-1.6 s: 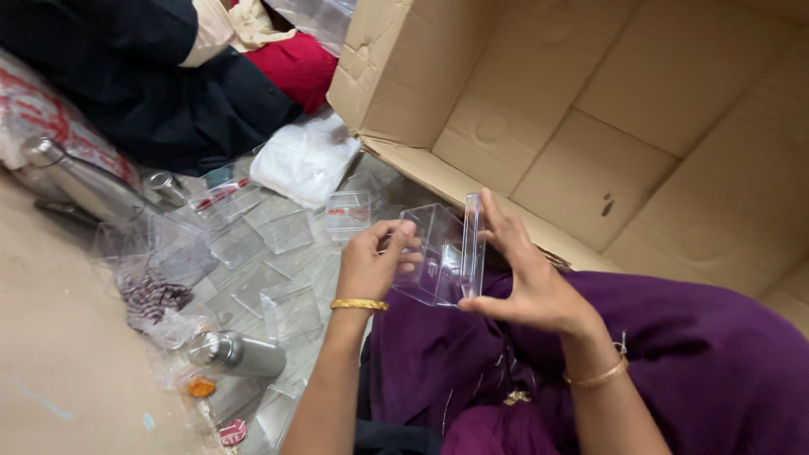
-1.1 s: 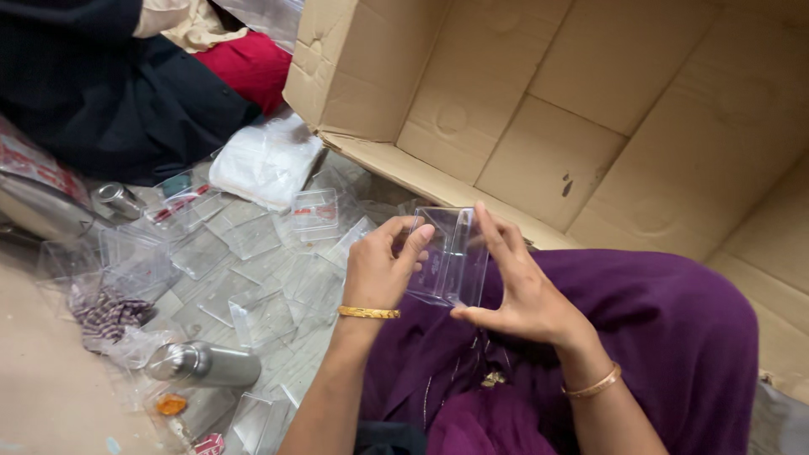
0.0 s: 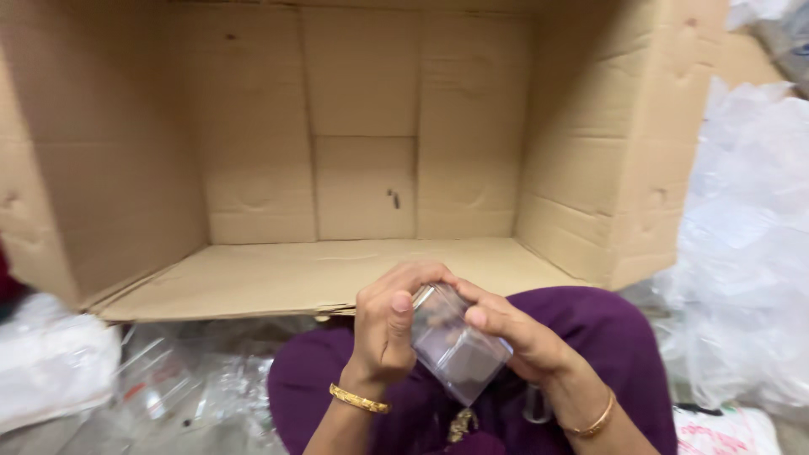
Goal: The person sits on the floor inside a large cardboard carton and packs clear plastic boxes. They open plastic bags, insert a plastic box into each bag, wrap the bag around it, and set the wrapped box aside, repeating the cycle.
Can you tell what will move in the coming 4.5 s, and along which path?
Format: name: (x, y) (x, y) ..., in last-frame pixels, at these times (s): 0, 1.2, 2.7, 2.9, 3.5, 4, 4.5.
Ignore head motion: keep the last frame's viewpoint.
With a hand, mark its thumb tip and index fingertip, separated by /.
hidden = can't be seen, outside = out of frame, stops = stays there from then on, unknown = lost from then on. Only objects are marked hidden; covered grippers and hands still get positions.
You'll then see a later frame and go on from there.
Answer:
clear plastic box: (460, 348) (598, 339) (623, 403) (621, 403) (616, 398) (648, 405) (648, 405)
clear plastic lid: (439, 316) (600, 317) (626, 413) (625, 414) (614, 406) (643, 412) (643, 412)
left hand: (402, 291)/(444, 275) (543, 295)/(558, 274) (625, 395)/(607, 338) (615, 392)/(605, 342) (611, 382)/(598, 332) (658, 392)/(664, 384) outside
right hand: (478, 311)/(437, 278) (652, 386)/(629, 298) outside outside outside/(708, 447) outside outside

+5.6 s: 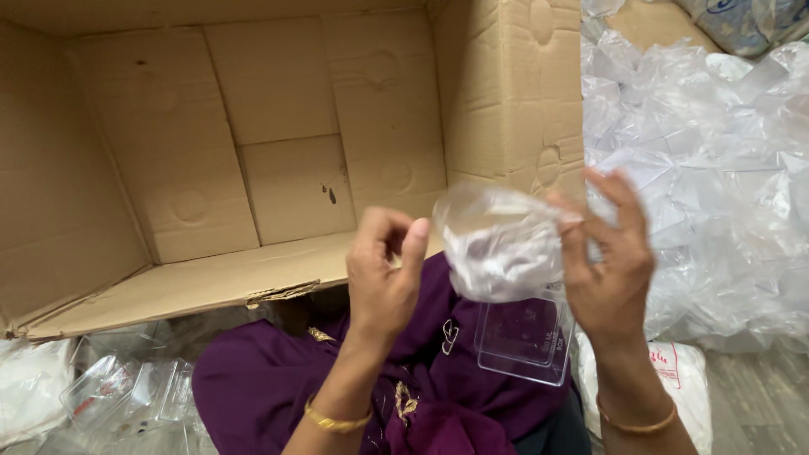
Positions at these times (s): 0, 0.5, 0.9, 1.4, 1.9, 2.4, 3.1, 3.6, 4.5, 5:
clear plastic box: (525, 334) (525, 334) (525, 334) (525, 334) (525, 334) (530, 330) (529, 265) (567, 225) hidden hidden
clear plastic lid: (522, 341) (522, 341) (522, 341) (522, 341) (522, 341) (532, 337) (530, 272) (567, 232) hidden hidden
thin transparent plastic bag: (503, 244) (416, 301) (436, 339) (493, 309) (533, 376) (535, 319) (573, 269) (569, 216) hidden hidden
left hand: (433, 237)/(442, 249) (434, 221)/(451, 218) (485, 277)/(494, 274) (514, 279)/(518, 279) (487, 337)/(455, 341) (497, 259)/(497, 258) (484, 215)/(484, 216) (495, 207)/(488, 185) (434, 247)/(435, 246) (179, 343)/(187, 333)
right hand: (560, 227)/(554, 221) (449, 417)/(434, 399) (509, 272)/(510, 249) (564, 264)/(550, 268) (639, 357)/(633, 351) (600, 269)/(579, 260) (632, 239)/(578, 233) (670, 188)/(622, 173) (511, 147)/(547, 92) (318, 260)/(324, 255)

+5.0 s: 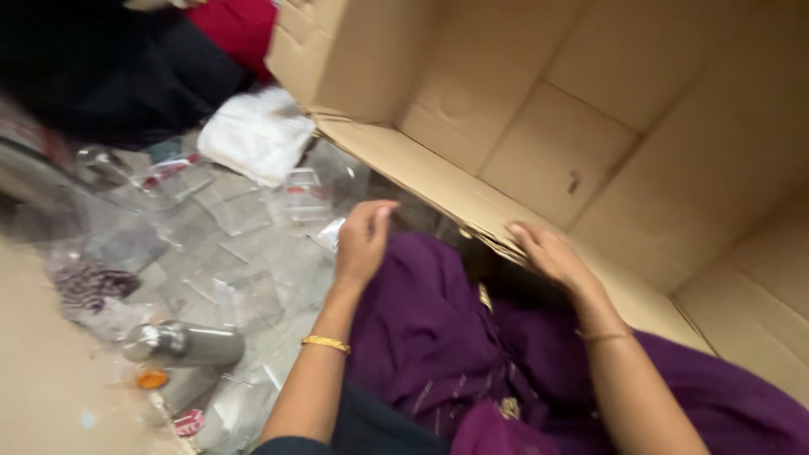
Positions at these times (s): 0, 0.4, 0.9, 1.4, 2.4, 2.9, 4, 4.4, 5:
clear plastic box: hidden hidden hidden hidden (403, 241) (385, 240) (529, 209) (494, 221) (416, 225)
clear plastic lid: hidden hidden hidden hidden (257, 302) (263, 294) (517, 241) hidden hidden
left hand: (383, 211)/(390, 207) (350, 253)/(329, 213) (326, 243)/(269, 216) (333, 305)/(303, 261) (349, 226)/(423, 227) (307, 278)/(252, 265) (499, 241)/(502, 226) (429, 250)/(433, 226) (296, 349)/(276, 312)
right hand: (515, 231)/(516, 228) (512, 230)/(516, 223) (516, 205)/(521, 202) (523, 196)/(522, 197) (429, 297)/(437, 191) (386, 277)/(426, 203) (555, 218)/(537, 175) (496, 219)/(512, 178) (447, 223)/(442, 207)

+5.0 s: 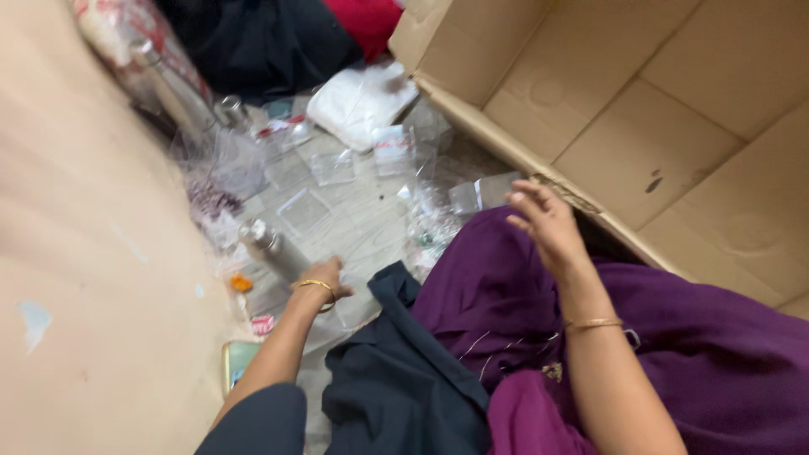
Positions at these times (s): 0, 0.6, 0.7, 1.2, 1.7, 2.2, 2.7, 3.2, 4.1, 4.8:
clear plastic box: (487, 196) (526, 204) (527, 204) (526, 202) (540, 191) (555, 184) (578, 189) (588, 251) (602, 246) (630, 272)
clear plastic lid: hidden (325, 322) (325, 322) (325, 322) (312, 320) (306, 320) (351, 252) (559, 254) (537, 218) (616, 249)
left hand: (358, 292)/(347, 258) (495, 242)/(459, 165) (495, 250)/(463, 164) (504, 255)/(474, 163) (383, 261)/(373, 252) (338, 302)/(333, 283) (382, 260)/(351, 209) (577, 266)/(580, 193) (525, 205)/(539, 179) (603, 264)/(609, 210)
right hand: (517, 197)/(514, 185) (543, 256)/(571, 148) (545, 257)/(570, 149) (543, 265)/(574, 148) (543, 257)/(597, 140) (557, 246)/(617, 141) (592, 235)/(635, 147) (587, 228)/(608, 195) (609, 232)/(638, 189) (634, 266)/(681, 217)

